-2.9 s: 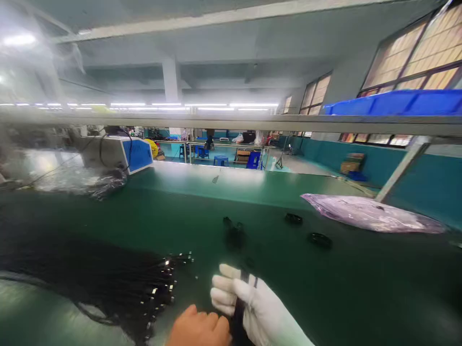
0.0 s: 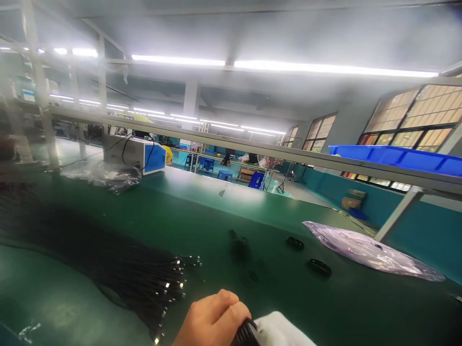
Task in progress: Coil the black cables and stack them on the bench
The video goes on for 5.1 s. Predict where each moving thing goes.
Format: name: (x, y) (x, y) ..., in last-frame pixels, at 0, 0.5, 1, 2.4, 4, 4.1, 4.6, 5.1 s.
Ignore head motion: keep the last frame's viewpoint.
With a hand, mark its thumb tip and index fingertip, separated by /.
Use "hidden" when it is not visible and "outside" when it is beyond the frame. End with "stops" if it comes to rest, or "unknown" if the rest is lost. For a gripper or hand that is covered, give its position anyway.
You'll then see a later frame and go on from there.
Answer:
black cable: (246, 334) (242, 314) (246, 311) (275, 293) (245, 304) (244, 307) (271, 302) (256, 308)
small black band: hidden hidden hidden hidden (251, 285) (249, 320) (252, 299) hidden
left hand: (229, 315)/(245, 320) (227, 304)/(243, 302) (231, 292)/(234, 296) (229, 276)/(231, 272) (241, 328)/(253, 288) (240, 330)/(247, 294) (248, 300)/(246, 305) (240, 291)/(261, 294)

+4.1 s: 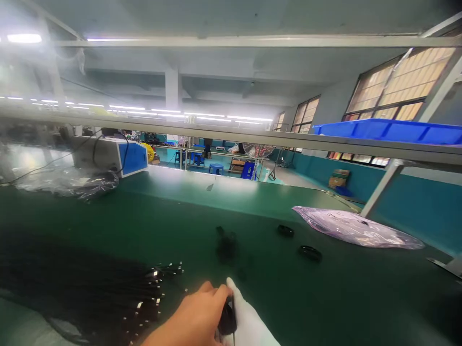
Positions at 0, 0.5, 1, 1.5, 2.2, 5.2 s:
black cable: (227, 316) (253, 314) (238, 320) (230, 304) (226, 298) (305, 256)
small black band: (233, 332) (233, 310) hidden hidden hidden hidden
left hand: outside/(231, 300) (228, 312)/(226, 318) (220, 302)/(244, 301) (214, 285)/(228, 287) (226, 301)/(218, 300) (138, 231)/(152, 228)
right hand: (213, 325)/(213, 284) (239, 329)/(232, 303) (242, 301)/(223, 309) (236, 280)/(216, 291) (222, 317)/(215, 295) (227, 262)/(210, 268)

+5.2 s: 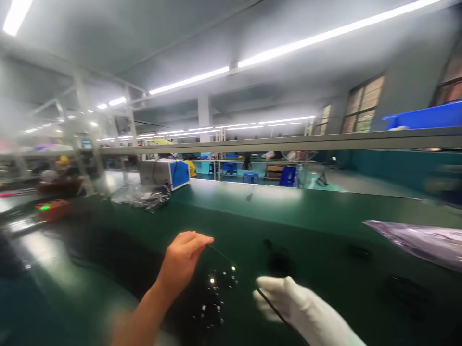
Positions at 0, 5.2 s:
black cable: (269, 303) (309, 334)
left hand: (202, 241)/(211, 239) outside
right hand: (292, 282)/(271, 286) (304, 308)/(287, 294)

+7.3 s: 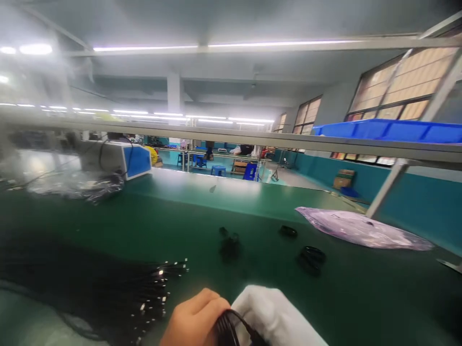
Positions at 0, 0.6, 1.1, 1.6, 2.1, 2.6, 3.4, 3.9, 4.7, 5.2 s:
black cable: (235, 329) (225, 321) (223, 319) (226, 321) (216, 327) (225, 322) (219, 328) (230, 319) (271, 283) (260, 285)
left hand: (214, 310)/(232, 318) (210, 304)/(222, 285) (208, 302)/(215, 295) (216, 336)/(218, 326) (198, 318)/(209, 317) (204, 318)/(210, 312) (202, 315)/(212, 317) (228, 268)/(234, 268) (223, 261)/(225, 262) (242, 283)/(236, 292)
right hand: (242, 318)/(222, 309) (218, 328)/(204, 319) (212, 325)/(202, 322) (219, 308)/(206, 313) outside/(199, 341) (215, 314)/(206, 312) outside (218, 334)/(215, 331) (258, 271)/(259, 268) (246, 280)/(249, 273)

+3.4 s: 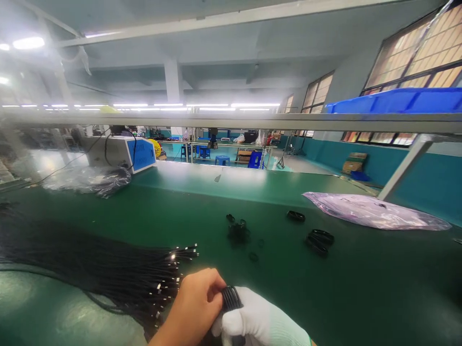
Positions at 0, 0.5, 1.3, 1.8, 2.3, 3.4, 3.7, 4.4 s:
black cable: (232, 306) (248, 294) (283, 265) (272, 267) hidden (263, 290) (252, 291) (240, 280)
small black band: hidden hidden hidden (254, 277) (248, 295) (241, 294) hidden hidden
left hand: (215, 295)/(224, 296) (238, 253)/(243, 253) (232, 246)/(234, 248) (252, 266)/(246, 275) (230, 309)/(231, 307) (237, 286)/(236, 289) (237, 289)/(255, 272) (234, 268)/(231, 267)
right hand: (224, 329)/(216, 324) (230, 311)/(228, 308) (268, 255)/(269, 253) (256, 264)/(258, 257) unknown

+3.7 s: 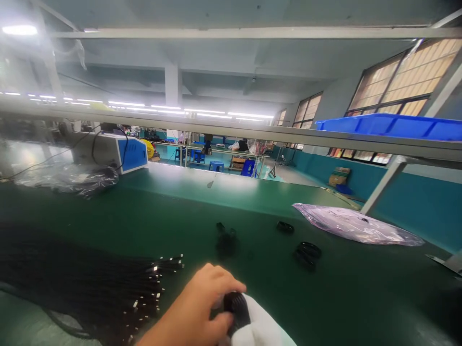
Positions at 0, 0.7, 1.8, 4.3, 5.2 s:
black cable: (237, 311) (223, 298) (223, 315) (296, 259) (296, 259)
black cable: hidden hidden hidden (200, 329) (281, 300)
left hand: (221, 308)/(241, 288) (220, 282)/(217, 281) (208, 289)/(218, 278) (167, 289)/(172, 290) (175, 305)/(183, 307)
right hand: (240, 330)/(219, 298) (222, 311)/(213, 284) (229, 310)/(209, 297) outside (279, 270)/(265, 279)

